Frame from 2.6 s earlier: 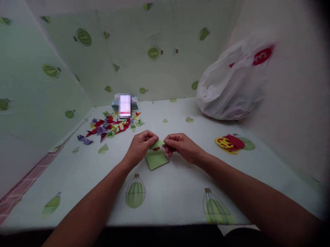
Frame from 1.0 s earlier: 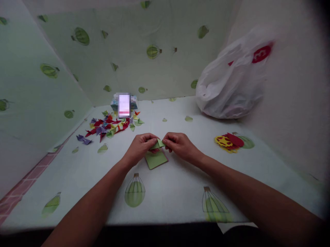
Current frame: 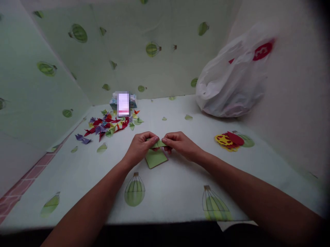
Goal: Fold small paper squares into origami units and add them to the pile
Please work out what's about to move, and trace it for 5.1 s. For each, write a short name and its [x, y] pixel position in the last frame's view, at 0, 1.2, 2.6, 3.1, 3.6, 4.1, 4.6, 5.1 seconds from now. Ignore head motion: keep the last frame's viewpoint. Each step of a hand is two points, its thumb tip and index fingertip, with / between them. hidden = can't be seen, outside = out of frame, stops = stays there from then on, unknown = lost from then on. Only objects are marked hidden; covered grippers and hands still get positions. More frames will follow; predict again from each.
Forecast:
left hand: [161, 138]/[159, 142] [157, 133]/[154, 138] [154, 138]/[155, 136] [154, 137]/[155, 136] [157, 139]/[160, 135] [154, 140]/[158, 140] stops
right hand: [161, 139]/[165, 147] [163, 140]/[164, 142] stops

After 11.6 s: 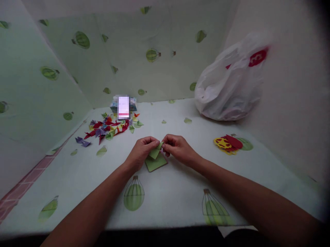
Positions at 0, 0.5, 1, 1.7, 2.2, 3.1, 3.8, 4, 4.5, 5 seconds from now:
small folded green paper: [156, 151] [156, 151] [156, 150] [157, 148] [159, 145] [148, 180] [159, 145] stops
left hand: [161, 141]/[158, 146] [162, 142]/[158, 145] [162, 141]/[159, 145] [160, 140]/[158, 144] [158, 140]/[160, 137] [149, 134]/[149, 133] [159, 142]/[157, 142] [159, 141]/[157, 142] [159, 138]/[158, 143] [157, 138]/[155, 142]
right hand: [162, 146]/[163, 148] [163, 146]/[163, 149] [162, 146]/[164, 148] [162, 141]/[164, 146] [163, 141]/[166, 144] [154, 173]/[156, 178] [164, 141]/[164, 141] [165, 142]/[162, 143] [166, 143]/[161, 145] [164, 139]/[164, 138]

